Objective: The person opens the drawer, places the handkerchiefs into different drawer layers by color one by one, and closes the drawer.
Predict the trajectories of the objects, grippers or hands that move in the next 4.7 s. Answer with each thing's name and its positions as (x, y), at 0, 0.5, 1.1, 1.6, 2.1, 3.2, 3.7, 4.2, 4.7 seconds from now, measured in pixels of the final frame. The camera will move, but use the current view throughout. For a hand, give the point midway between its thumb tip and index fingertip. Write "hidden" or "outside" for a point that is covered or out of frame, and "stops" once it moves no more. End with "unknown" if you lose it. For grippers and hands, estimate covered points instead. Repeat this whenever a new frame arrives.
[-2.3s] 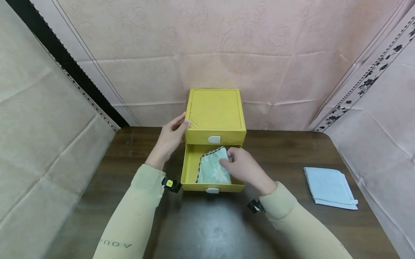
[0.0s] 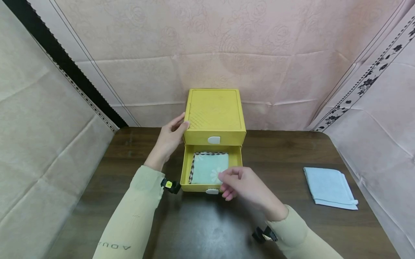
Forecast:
yellow drawer with white handle: (212, 171) (212, 171) (213, 171) (213, 170) (212, 167) (214, 158) (213, 151) stops
right hand: (217, 180) (209, 202) (210, 196) (209, 194) (209, 190) (211, 168) (210, 156) stops

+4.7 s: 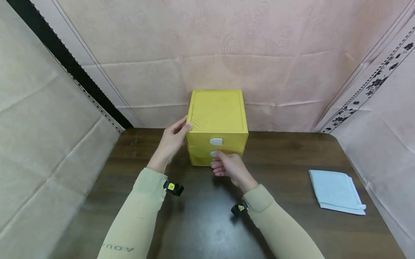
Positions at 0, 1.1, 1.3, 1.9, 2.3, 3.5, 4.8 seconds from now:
yellow drawer with white handle: (211, 162) (215, 162) (216, 162) (216, 162) (216, 162) (215, 164) (213, 178)
right hand: (212, 157) (214, 166) (214, 166) (214, 165) (214, 165) (213, 171) (212, 196)

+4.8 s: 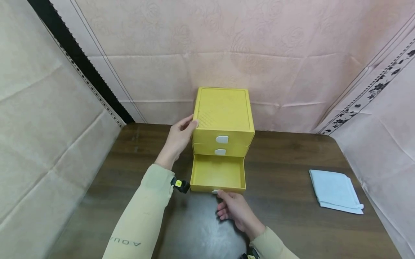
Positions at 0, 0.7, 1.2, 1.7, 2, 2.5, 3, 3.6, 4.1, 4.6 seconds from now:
right hand: (216, 193) (217, 196) (231, 197) (267, 188) (296, 179) (328, 176) (341, 186) stops

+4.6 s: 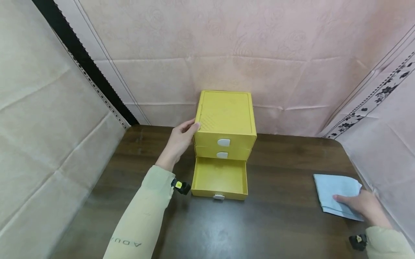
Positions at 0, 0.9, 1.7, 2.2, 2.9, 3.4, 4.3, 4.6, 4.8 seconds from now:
light blue folded handkerchief: (339, 195) (324, 190) (278, 179) (239, 178) (218, 173) (218, 172) (218, 175) stops
right hand: (346, 194) (332, 184) (284, 173) (246, 169) (223, 166) (227, 167) (226, 166) (228, 170) (228, 171)

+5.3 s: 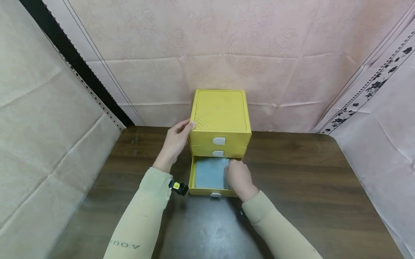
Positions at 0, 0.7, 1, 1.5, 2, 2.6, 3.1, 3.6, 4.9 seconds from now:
yellow drawer with white handle: (217, 178) (217, 178) (217, 178) (217, 178) (217, 178) (216, 176) (217, 176) (217, 172) (219, 161)
right hand: (226, 169) (226, 167) (225, 170) (223, 183) (216, 200) (214, 201) (214, 199) (215, 190) (216, 167)

